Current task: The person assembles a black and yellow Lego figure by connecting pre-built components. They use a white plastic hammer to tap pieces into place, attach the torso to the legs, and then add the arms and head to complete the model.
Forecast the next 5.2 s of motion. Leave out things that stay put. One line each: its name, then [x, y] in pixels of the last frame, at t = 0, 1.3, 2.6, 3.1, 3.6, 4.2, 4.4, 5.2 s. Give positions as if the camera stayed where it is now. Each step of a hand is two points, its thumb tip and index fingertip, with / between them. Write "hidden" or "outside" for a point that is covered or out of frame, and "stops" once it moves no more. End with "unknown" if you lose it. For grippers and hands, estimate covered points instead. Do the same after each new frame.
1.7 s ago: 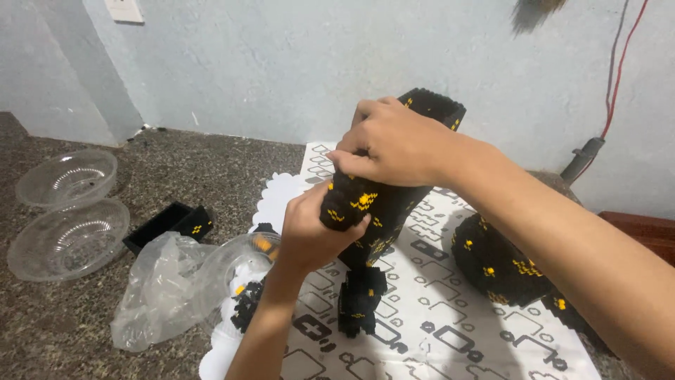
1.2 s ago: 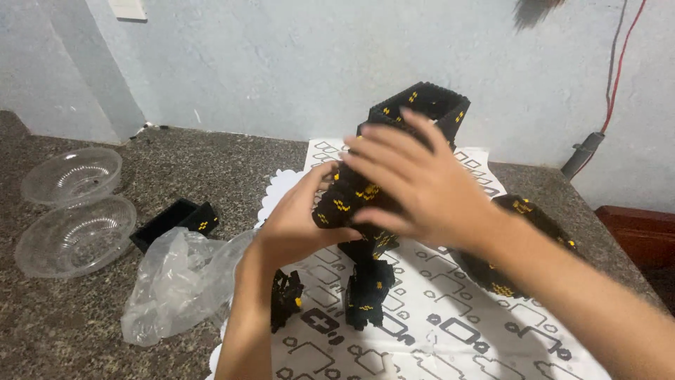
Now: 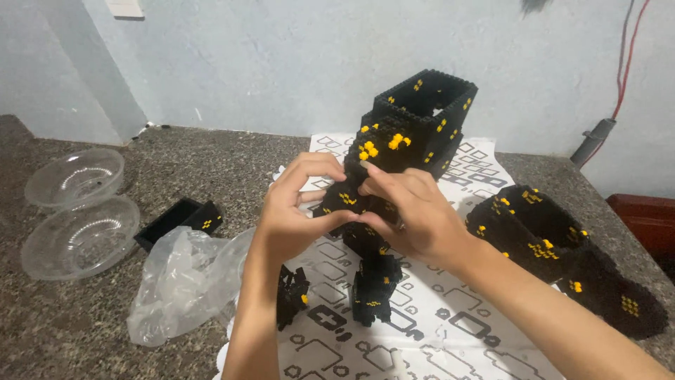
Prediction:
black and yellow brick figure body: [406, 164] [399, 186] [402, 167] [401, 162] [413, 175] [427, 172] [434, 174] [428, 179]
left hand: [361, 217]/[344, 176] [367, 208]/[347, 179] [383, 190]/[352, 133] [394, 202]/[364, 142] [387, 194]/[390, 157] [431, 210]/[439, 177] [451, 218]/[461, 189] [372, 315]/[376, 247]
right hand: [359, 212]/[366, 168] [335, 145]/[374, 151] [405, 63]/[389, 78] [421, 138]/[457, 86] [457, 139]/[476, 93] [508, 133]/[478, 113] [467, 162]/[486, 106] [488, 167]/[463, 109]

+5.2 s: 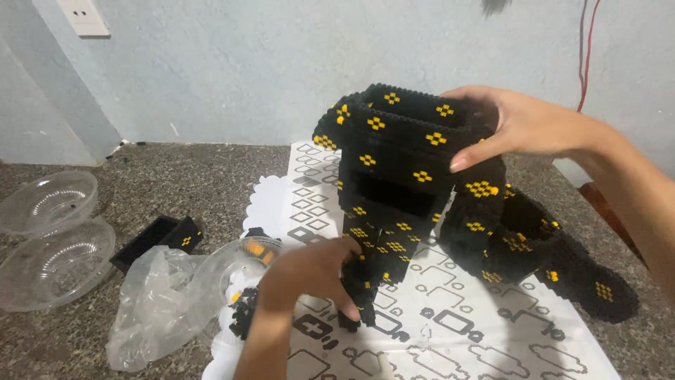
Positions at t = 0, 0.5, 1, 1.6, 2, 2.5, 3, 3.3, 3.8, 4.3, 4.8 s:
black and yellow brick figure body: [399, 182] [406, 181] [412, 188] [414, 189] [415, 191] [411, 192] stops
small black brick forearm piece: [359, 296] [349, 252] [324, 228] [330, 221] [333, 225] [333, 228] [331, 229] [332, 228] [331, 228] [330, 232] [331, 233]
left hand: [353, 319]/[357, 251] [348, 270]/[351, 230] [334, 229]/[332, 194] [349, 211]/[336, 177] [352, 205]/[336, 174] [355, 203]/[337, 178] [357, 199]/[340, 179] [357, 198]/[344, 182] [356, 198]/[343, 182] [352, 209]/[343, 192] [353, 206]/[342, 194]
right hand: [453, 167]/[428, 112] [430, 174]/[419, 87] [454, 179]/[404, 106] [337, 178]/[329, 159] [356, 183]/[339, 165] [354, 185]/[337, 168] [354, 185]/[338, 168] [356, 183]/[338, 169] [357, 185]/[339, 168] [359, 188]/[347, 169] [358, 190]/[344, 175]

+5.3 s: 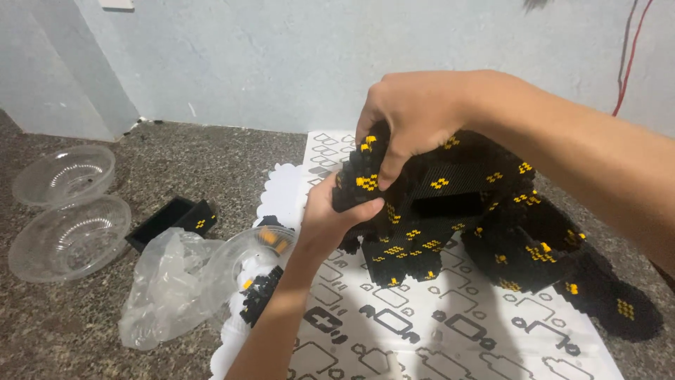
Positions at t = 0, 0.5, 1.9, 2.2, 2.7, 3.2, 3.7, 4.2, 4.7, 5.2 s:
black and yellow brick figure body: [443, 191] [443, 193] [444, 205] [451, 211] [450, 210] [454, 213] [484, 227] [473, 224] [478, 228] [466, 229]
small black brick forearm piece: [353, 230] [352, 232] [512, 288] [528, 283] [523, 281] [515, 285] [471, 324] [441, 321] [374, 246] [365, 242]
left hand: [378, 202]/[365, 191] [378, 203]/[366, 191] [478, 310]/[499, 256] [502, 299]/[524, 251] [444, 219]/[418, 172] [470, 230]/[427, 165] [457, 214]/[431, 169] [565, 292]/[461, 174] [419, 205]/[423, 130] [410, 202]/[414, 132]
right hand: [388, 188]/[372, 172] [389, 188]/[373, 173] [579, 206]/[513, 192] [583, 194]/[543, 180] [566, 198]/[506, 189] [566, 216]/[501, 203] [578, 301]/[481, 252] [465, 264]/[428, 249] [497, 312]/[459, 272] [572, 211]/[549, 162]

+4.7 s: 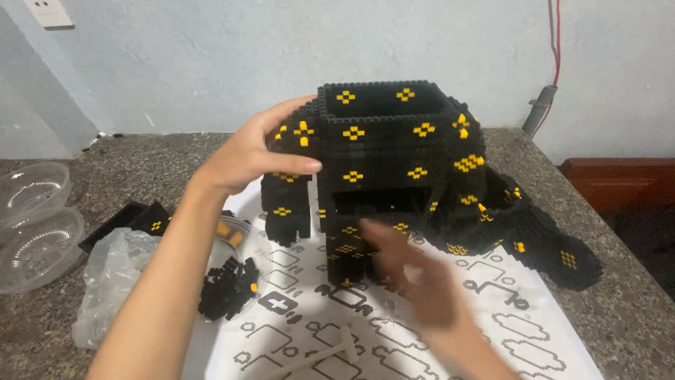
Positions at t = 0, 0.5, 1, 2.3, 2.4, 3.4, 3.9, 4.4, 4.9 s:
black and yellow brick figure body: [382, 185] [377, 191] [375, 188] [377, 190] [377, 189] [371, 158] stops
small black brick forearm piece: [286, 213] [283, 211] [286, 209] [284, 209] [284, 208] [286, 181] stops
left hand: [318, 167]/[324, 99] [310, 166]/[313, 102] [282, 215]/[261, 178] [347, 233]/[311, 204] [344, 227]/[311, 198] [347, 197]/[316, 171] [350, 206]/[330, 175] [337, 213]/[323, 187] [341, 207]/[334, 194]
right hand: [403, 260]/[373, 229] [467, 158]/[454, 119] [497, 196]/[481, 178] [404, 229]/[427, 222] [403, 223]/[431, 222] [394, 203]/[411, 196] [384, 211]/[403, 200] [385, 208]/[416, 203] [398, 212]/[406, 190]

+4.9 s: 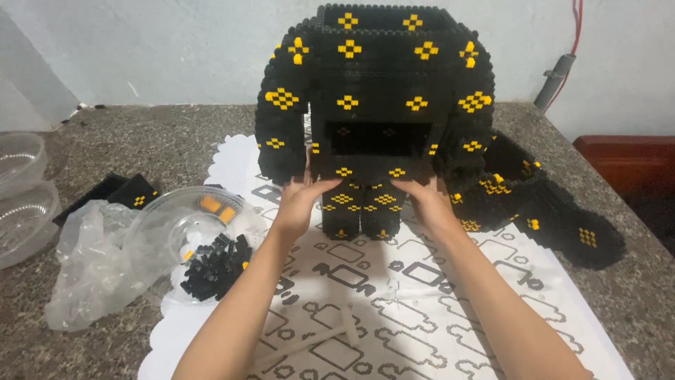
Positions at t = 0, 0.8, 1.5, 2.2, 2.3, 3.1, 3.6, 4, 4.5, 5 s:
black brick head top with round ears: [561, 224] [561, 224] [561, 224] [561, 224] [561, 224] [561, 224] [561, 224] [561, 224] [561, 224] [576, 227]
left hand: [342, 179]/[334, 166] [346, 181]/[330, 171] [349, 194]/[332, 166] [354, 203]/[329, 177] [343, 207]/[317, 184] [216, 231]/[222, 227] [289, 240]/[296, 239] [318, 263]/[322, 254] [315, 264]/[317, 254] [313, 263]/[314, 251]
right hand: [404, 186]/[412, 163] [382, 176]/[417, 169] [375, 196]/[402, 170] [381, 210]/[397, 182] [387, 210]/[402, 182] [400, 242]/[407, 209] [508, 212]/[510, 212] [495, 215]/[565, 185] [556, 230]/[608, 186] [598, 235]/[630, 231]

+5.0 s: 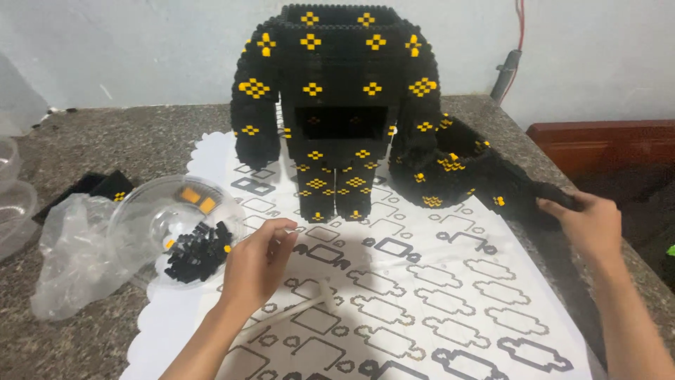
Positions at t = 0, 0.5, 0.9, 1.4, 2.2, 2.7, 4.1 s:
black brick head top with round ears: [522, 197] [579, 191] [437, 283] [368, 278] [359, 279] [362, 280] [379, 267]
left hand: [292, 239]/[292, 229] [298, 243]/[299, 234] [319, 285]/[324, 264] [271, 267]/[285, 248] [299, 282]/[304, 264] [299, 277]/[309, 254] [302, 269]/[310, 242]
right hand: [538, 201]/[564, 197] [639, 227]/[637, 200] [500, 270]/[490, 256] [414, 261]/[402, 242] [410, 273]/[403, 249] [415, 266]/[413, 237] [427, 244]/[419, 229]

